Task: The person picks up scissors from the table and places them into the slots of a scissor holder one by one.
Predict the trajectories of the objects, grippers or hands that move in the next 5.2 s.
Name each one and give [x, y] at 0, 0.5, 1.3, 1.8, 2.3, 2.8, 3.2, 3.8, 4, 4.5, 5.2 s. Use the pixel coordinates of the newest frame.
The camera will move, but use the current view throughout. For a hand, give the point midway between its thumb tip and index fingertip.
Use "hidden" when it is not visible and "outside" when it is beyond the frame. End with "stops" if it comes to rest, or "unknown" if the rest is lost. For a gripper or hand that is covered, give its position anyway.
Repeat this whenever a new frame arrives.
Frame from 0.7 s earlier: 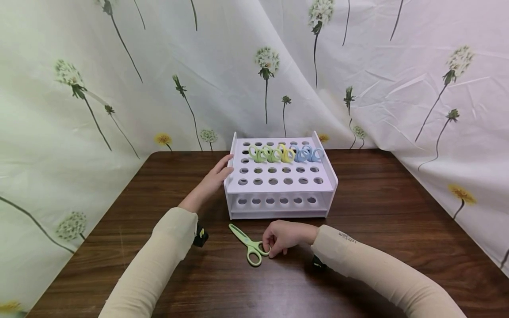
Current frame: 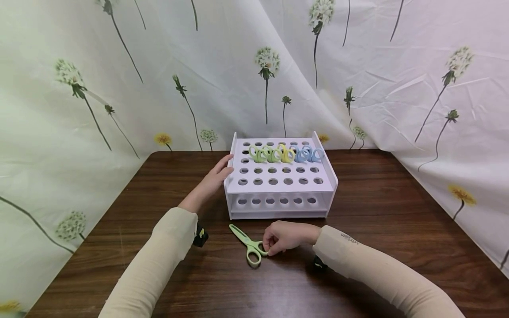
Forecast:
light green scissors: [250, 244] [248, 239] [248, 224] [251, 217] [253, 215] [255, 209] [257, 198] [260, 185] [260, 179] [260, 166] [259, 151]
right hand: [260, 253] [256, 246] [256, 226] [258, 217] [261, 206] [262, 198] [265, 186] [266, 173] [267, 167] [265, 154] [263, 139]

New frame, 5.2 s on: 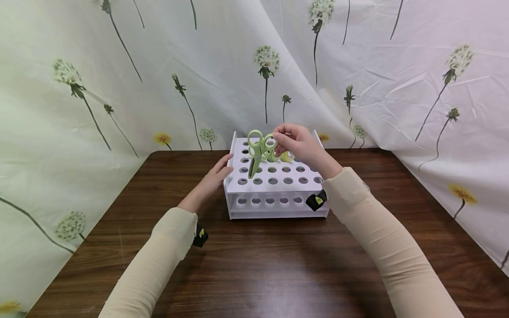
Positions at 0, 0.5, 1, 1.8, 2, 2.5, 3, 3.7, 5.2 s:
light green scissors: [258, 150] [259, 143] [256, 137] [253, 136] [252, 137] [251, 139] [249, 143] [247, 148] [244, 158]
right hand: [263, 138] [261, 132] [259, 126] [253, 127] [252, 127] [251, 130] [247, 133] [243, 139] [238, 151]

